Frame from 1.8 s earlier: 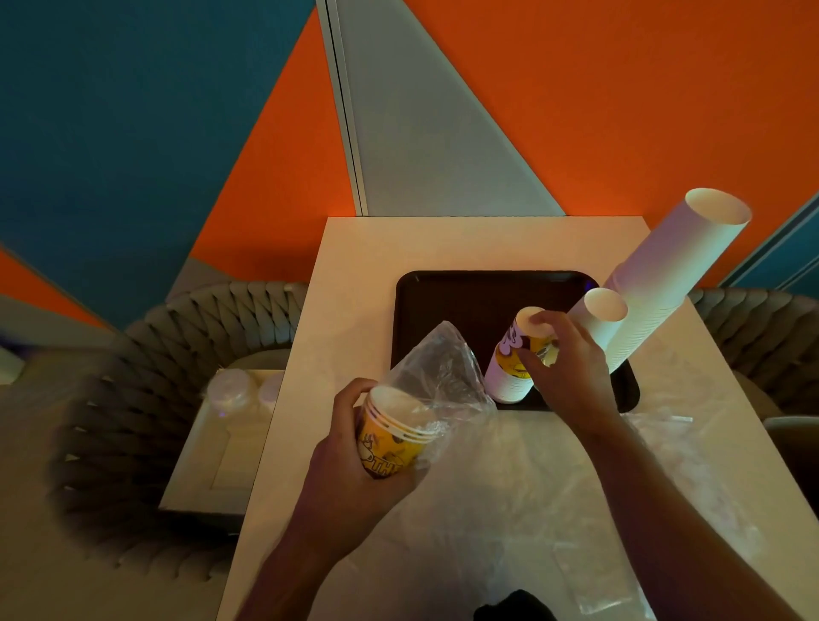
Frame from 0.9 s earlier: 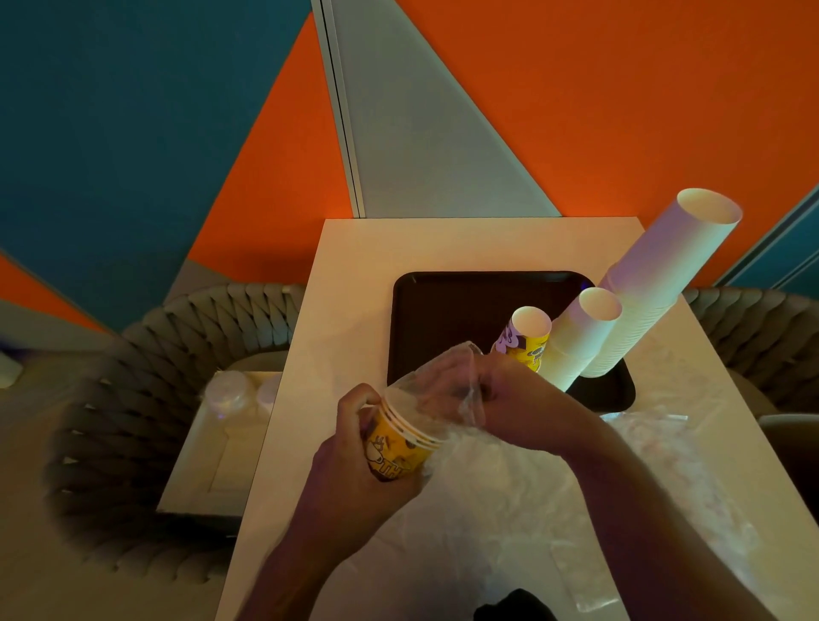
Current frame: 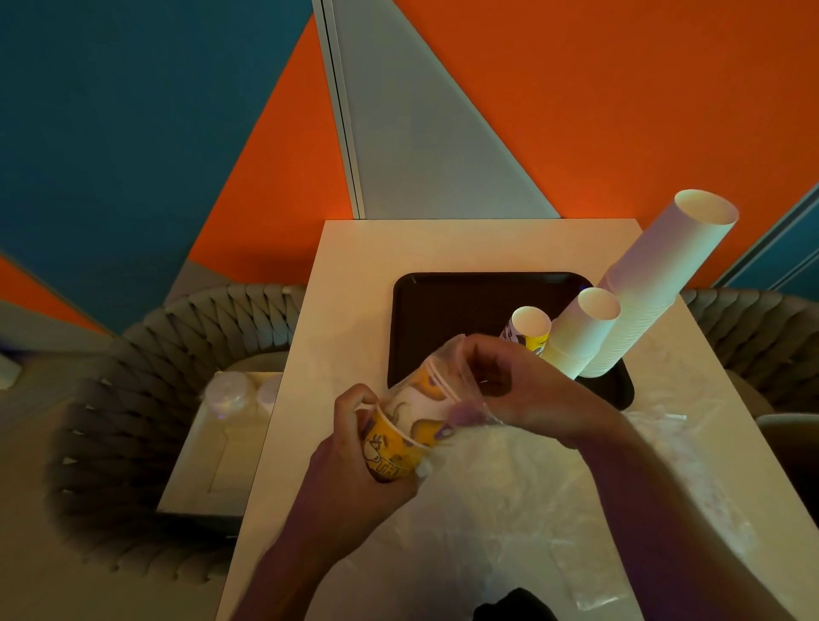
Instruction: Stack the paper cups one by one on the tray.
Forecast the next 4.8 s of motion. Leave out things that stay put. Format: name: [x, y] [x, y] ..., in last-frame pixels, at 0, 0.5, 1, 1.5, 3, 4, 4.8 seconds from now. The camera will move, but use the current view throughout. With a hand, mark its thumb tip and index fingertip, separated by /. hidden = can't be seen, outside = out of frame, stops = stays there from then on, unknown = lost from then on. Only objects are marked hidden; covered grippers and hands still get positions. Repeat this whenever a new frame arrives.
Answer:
yellow printed paper cup: [424, 398] [452, 397] [475, 375] [541, 305] [521, 340] stops
yellow printed paper cup: [392, 447] [392, 442] [386, 432] [384, 434] [403, 436] [447, 427] [558, 301]
clear plastic cup bag: [438, 394] [434, 406] [424, 401] [430, 390] [457, 403] [419, 451] [434, 398]
left hand: [435, 474]/[389, 400] [432, 470]/[382, 387] [423, 459]/[372, 386] [421, 464]/[371, 389] [446, 469]/[420, 393] [435, 463]/[432, 404] [399, 433]/[404, 413]
right hand: [451, 420]/[450, 385] [457, 441]/[447, 379] [460, 418]/[473, 369] [514, 336]/[561, 276] [442, 428]/[432, 403] [457, 478]/[441, 413] [528, 323]/[574, 258]

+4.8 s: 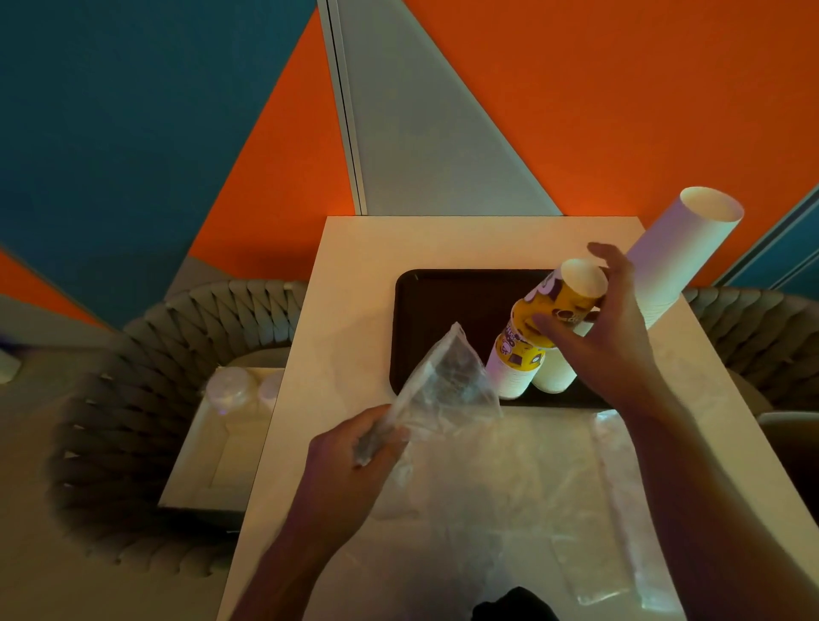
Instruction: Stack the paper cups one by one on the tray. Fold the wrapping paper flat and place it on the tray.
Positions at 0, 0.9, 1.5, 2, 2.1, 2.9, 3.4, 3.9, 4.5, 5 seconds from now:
yellow printed paper cup: [562, 297] [526, 332] stops
clear plastic cup bag: [439, 393] [417, 357] [347, 329] [388, 365] [390, 369] [421, 387] [501, 382] [569, 390] [645, 410] [691, 439]
left hand: [403, 427]/[409, 408] [386, 403]/[404, 397] [373, 369]/[358, 336] [278, 356]/[309, 353] [296, 355]/[339, 362] [347, 357]/[344, 300] [428, 416]/[429, 398] [447, 389]/[448, 388] [502, 444]/[488, 429] [574, 441]/[538, 317]
right hand: [533, 319]/[579, 254] [521, 351]/[529, 341] [425, 381]/[439, 361] [464, 384]/[466, 347] [461, 392]/[462, 340] [495, 487]/[507, 329] [586, 486]/[603, 325] [695, 496]/[711, 330] [784, 506]/[797, 331] outside/[810, 360]

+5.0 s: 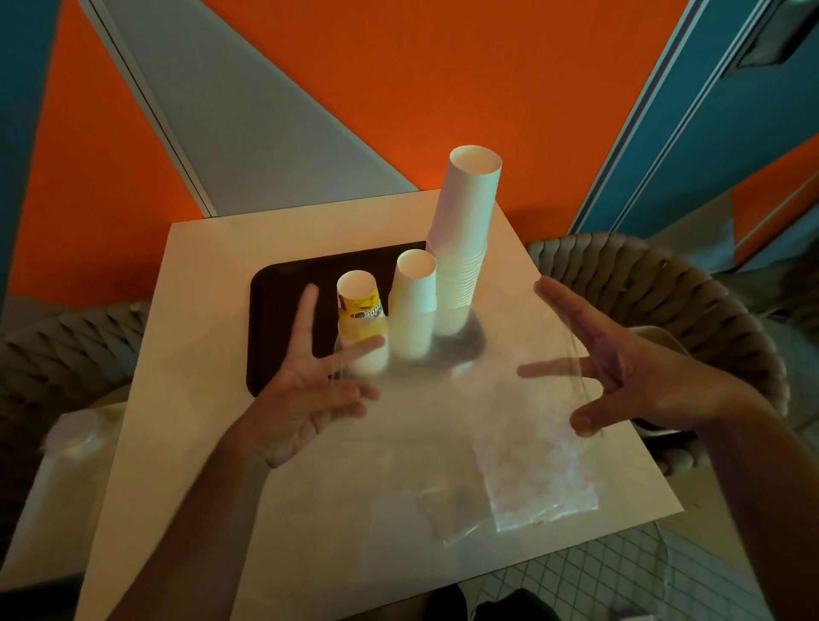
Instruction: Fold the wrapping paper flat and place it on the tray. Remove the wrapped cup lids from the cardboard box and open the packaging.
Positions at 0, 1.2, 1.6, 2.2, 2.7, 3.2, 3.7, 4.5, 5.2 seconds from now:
clear plastic cup bag: [461, 374] [535, 456] [526, 439] stops
left hand: [365, 401]/[326, 289] [468, 415]/[468, 386] [481, 406]/[473, 374] [481, 410]/[469, 379] [467, 398]/[468, 379] [523, 427]/[538, 406] [517, 409]/[530, 383] [512, 416]/[513, 389] [187, 463]/[203, 452]
right hand: [574, 434]/[542, 283] [543, 405]/[528, 403] [559, 400]/[559, 377] [504, 449]/[517, 407] [499, 458]/[519, 418] [490, 469]/[509, 425] [492, 488]/[504, 438] [493, 470]/[504, 430] [257, 459]/[246, 444]

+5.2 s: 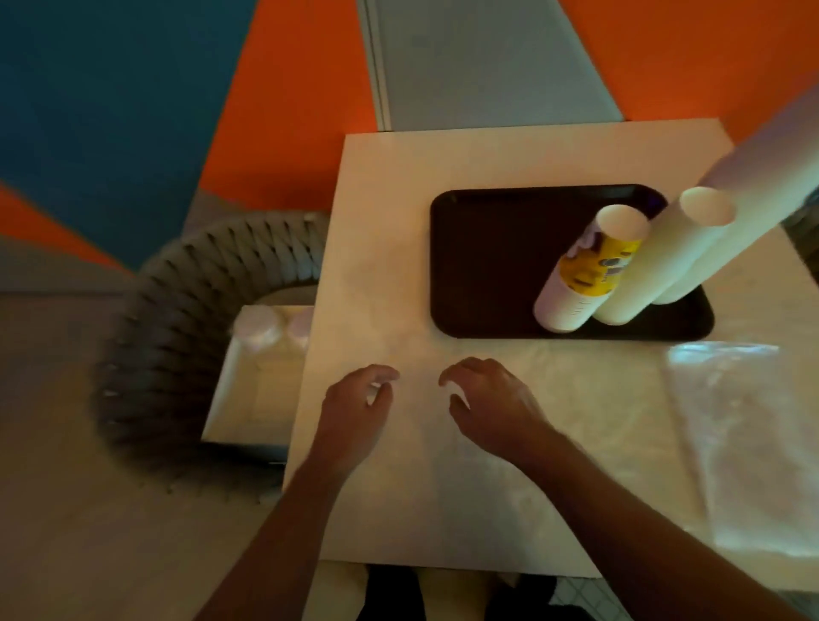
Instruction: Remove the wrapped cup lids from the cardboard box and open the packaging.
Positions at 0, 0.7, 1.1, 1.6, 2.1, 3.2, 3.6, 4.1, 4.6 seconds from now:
stack of white cup lids: [301, 328] [301, 328] [306, 324] [302, 317] [242, 302] [487, 279] [500, 262] [521, 237] [525, 219]
clear plastic lid wrapper: [301, 333] [301, 333] [308, 330] [303, 323] [248, 308] [463, 270] [493, 258] [508, 248] [520, 229]
left hand: [386, 381]/[399, 373] [282, 351]/[284, 354] [305, 325]/[307, 338] [300, 317]/[299, 325] [255, 323]/[249, 288] [450, 358]/[436, 381] [523, 350]/[479, 318] [477, 360]/[463, 382] [437, 301]/[441, 337]
right hand: [453, 393]/[438, 375] [319, 389]/[332, 334] [319, 389]/[331, 330] [319, 392]/[332, 332] [262, 307]/[278, 327] [489, 271]/[467, 268] [491, 262]/[495, 244] [512, 229]/[510, 223] [503, 213]/[487, 212]

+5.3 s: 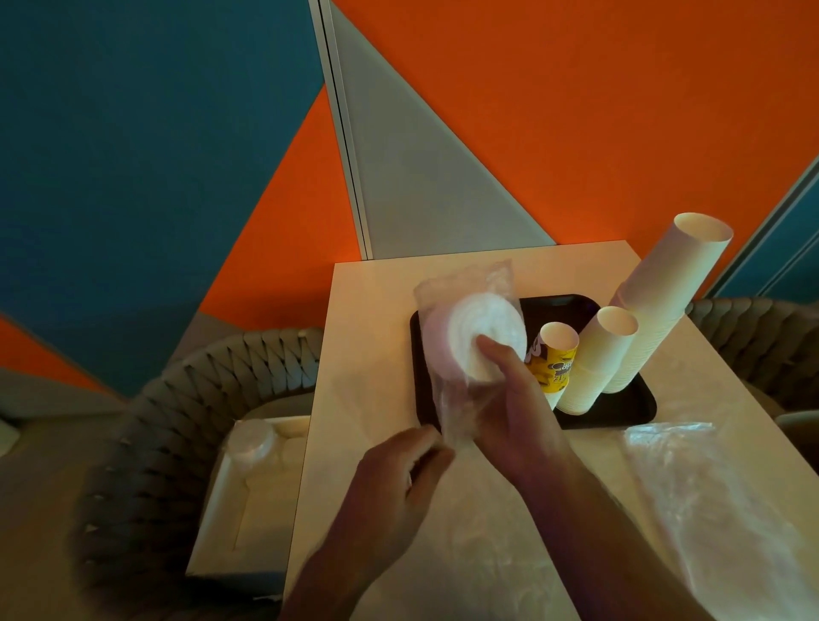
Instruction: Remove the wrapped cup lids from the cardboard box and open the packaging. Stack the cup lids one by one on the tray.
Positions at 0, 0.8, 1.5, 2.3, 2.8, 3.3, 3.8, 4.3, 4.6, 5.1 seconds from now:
stack of white cup lids: [477, 338] [438, 401] [367, 367] [341, 360] [310, 381] [277, 406] [289, 391] [319, 389] [324, 386] [331, 385]
clear plastic lid wrapper: [467, 350] [457, 422] [448, 377] [378, 380] [309, 424] [270, 459] [293, 443] [328, 438] [332, 433] [336, 431]
white plastic cup lid: hidden hidden hidden hidden [308, 371] [286, 399] [368, 355] [448, 397] [445, 399] hidden
left hand: [458, 451]/[453, 473] [419, 386]/[415, 359] [367, 368]/[372, 340] [331, 349]/[352, 335] [318, 372]/[297, 325] [294, 394]/[267, 346] [309, 390]/[290, 356] [333, 391]/[312, 364] [340, 390]/[314, 354] [348, 391]/[321, 346]
right hand: [469, 343]/[449, 335] [438, 422]/[465, 360] [485, 374]/[486, 374] [395, 394]/[397, 393] [353, 361]/[352, 339] [313, 391]/[319, 376] [384, 361]/[388, 354] [458, 399]/[462, 384] [458, 405]/[458, 397] [366, 354]/[360, 334]

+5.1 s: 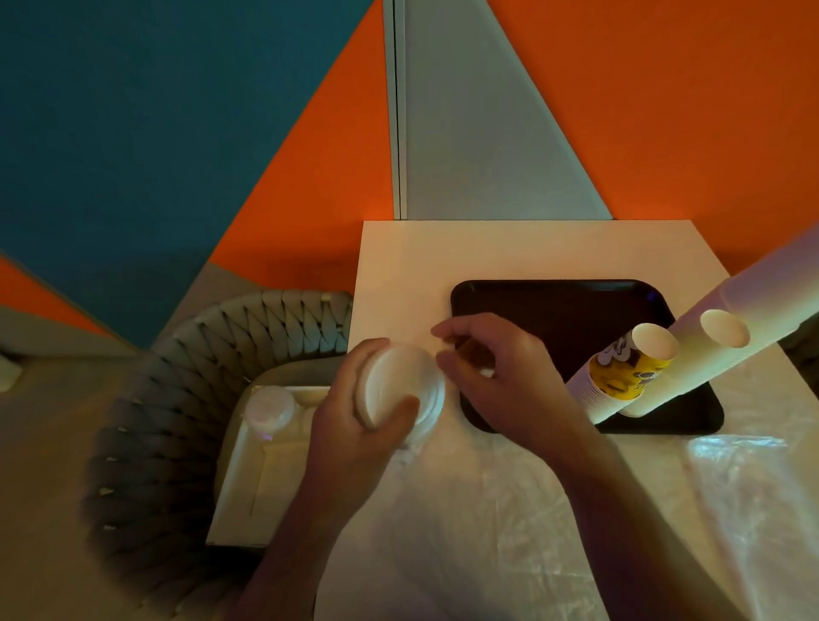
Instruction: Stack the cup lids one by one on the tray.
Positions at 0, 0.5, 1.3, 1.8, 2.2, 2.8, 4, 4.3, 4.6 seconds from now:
stack of white cup lids: [399, 391] [397, 395] [375, 396] [382, 400] [365, 405] [368, 405] [419, 416] [421, 420] [406, 422]
clear plastic lid wrapper: [407, 448] [403, 454] [388, 458] [388, 460] [373, 464] [373, 465] [418, 476] [417, 485] [411, 482]
white plastic cup lid: [397, 387] [399, 388] [411, 371] [451, 357] [490, 375] [490, 386] hidden hidden [495, 406]
white plastic cup lid: hidden hidden hidden hidden [367, 404] [368, 404] [416, 410] [422, 415] [437, 385]
left hand: [417, 397]/[390, 342] [417, 402]/[392, 346] [392, 390]/[382, 352] [399, 400]/[384, 375] [374, 411]/[345, 355] [376, 412]/[355, 363] [430, 413]/[413, 371] [436, 411]/[437, 365] [410, 405]/[403, 375]
right hand: [440, 353]/[432, 327] [411, 385]/[411, 345] [424, 364]/[442, 327] [420, 395]/[455, 338] [472, 397]/[498, 363] [473, 411]/[490, 378] [437, 385]/[438, 373] [435, 387]/[443, 377] [460, 356]/[461, 348]

